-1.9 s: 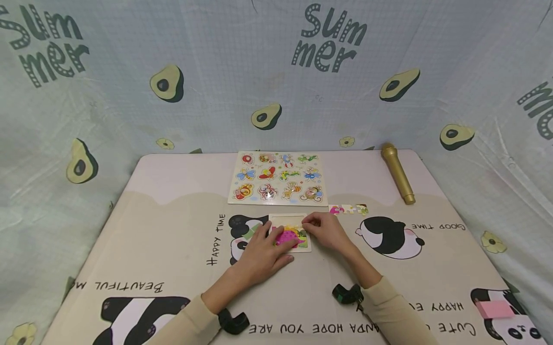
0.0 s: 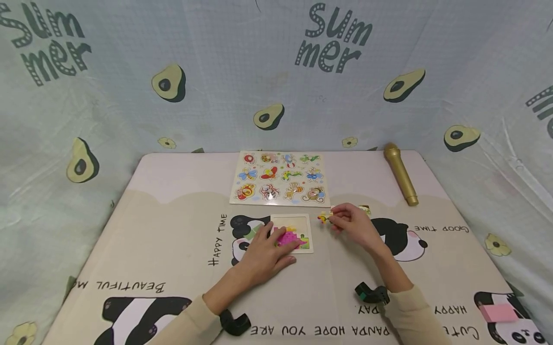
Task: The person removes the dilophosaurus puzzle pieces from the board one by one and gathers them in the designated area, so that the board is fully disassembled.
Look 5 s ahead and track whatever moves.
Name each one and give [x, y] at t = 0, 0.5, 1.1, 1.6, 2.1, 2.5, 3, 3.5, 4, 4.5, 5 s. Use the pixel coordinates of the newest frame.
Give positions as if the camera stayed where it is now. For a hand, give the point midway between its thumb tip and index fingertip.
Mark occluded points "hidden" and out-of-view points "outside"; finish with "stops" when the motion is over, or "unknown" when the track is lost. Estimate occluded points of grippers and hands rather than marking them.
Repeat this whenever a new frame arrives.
yellow and green jigsaw piece: [324, 218] [343, 218] [361, 217] [364, 222] stops
right hand: [327, 216] [347, 215] [364, 215] [368, 219] [370, 221] [370, 221] [368, 216] [347, 203] [323, 203] [306, 213] [295, 224]

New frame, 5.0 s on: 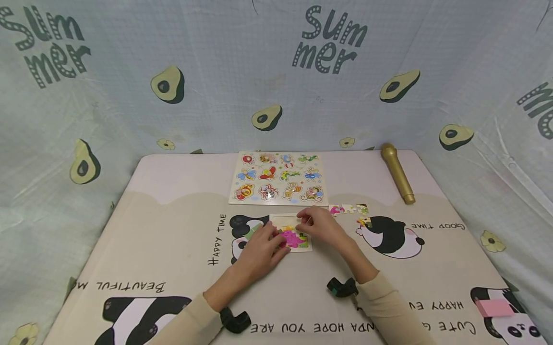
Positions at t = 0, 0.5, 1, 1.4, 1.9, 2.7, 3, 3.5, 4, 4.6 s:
pink and yellow jigsaw piece: [289, 232] [288, 232] [290, 231] [289, 231] [289, 230] [293, 227] [297, 225] [310, 222] [326, 220] [336, 218]
right hand: [293, 224] [289, 232] [290, 231] [289, 230] [288, 230] [292, 223] [296, 222] [310, 219] [326, 218] [337, 215]

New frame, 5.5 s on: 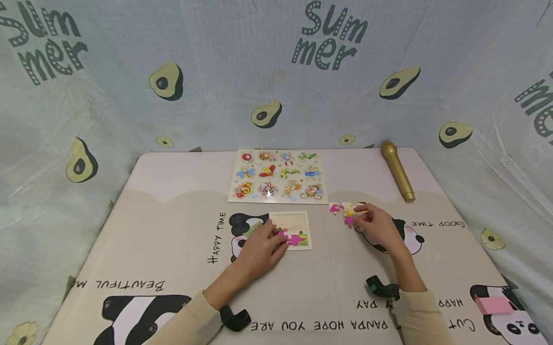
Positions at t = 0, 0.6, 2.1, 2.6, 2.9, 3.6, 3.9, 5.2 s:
left hand: [285, 242] [284, 241] [284, 242] [284, 241] [284, 241] [283, 240] [282, 241] [280, 254]
right hand: [352, 215] [353, 217] [346, 216] [331, 205] [320, 201] [296, 212] [289, 220] [279, 229]

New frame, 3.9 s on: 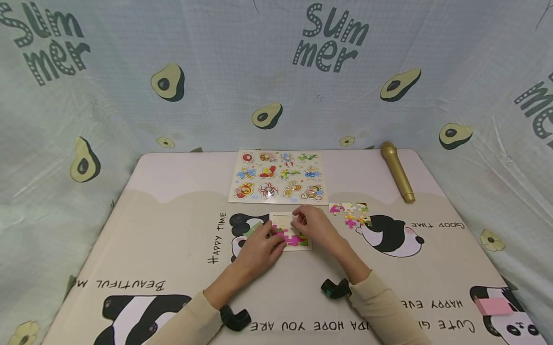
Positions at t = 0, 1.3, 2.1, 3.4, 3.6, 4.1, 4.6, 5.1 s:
pink jigsaw edge piece: hidden [277, 231] [278, 230] [284, 224] [288, 224] [304, 221] [323, 215] [331, 215]
left hand: [282, 242] [279, 254] stops
right hand: [289, 220] [279, 230] [279, 227] [285, 222] [289, 222] [306, 219] [326, 214] [334, 213]

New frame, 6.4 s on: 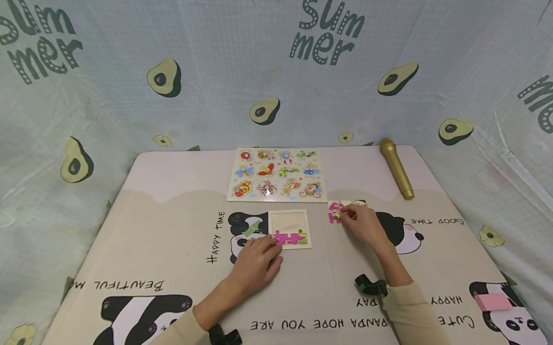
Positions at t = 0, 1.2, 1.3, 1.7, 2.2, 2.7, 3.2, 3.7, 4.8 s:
right hand: [337, 214] [335, 217] [334, 215] [323, 210] [309, 214] [302, 227] [301, 235] stops

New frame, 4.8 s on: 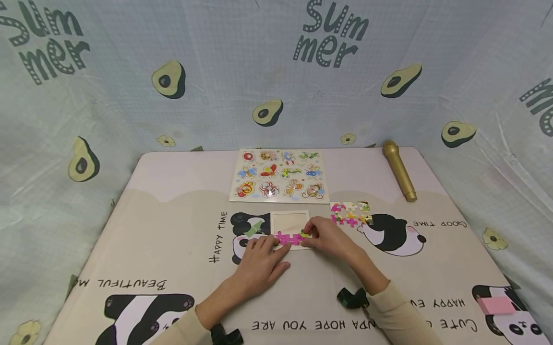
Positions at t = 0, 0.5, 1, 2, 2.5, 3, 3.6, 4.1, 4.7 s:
green jigsaw corner piece: [306, 236] [305, 236] [307, 233] [333, 225] [352, 222] [368, 229] stops
right hand: [299, 238] [298, 236] [302, 232] [333, 224] [352, 224] [368, 226] [371, 230] stops

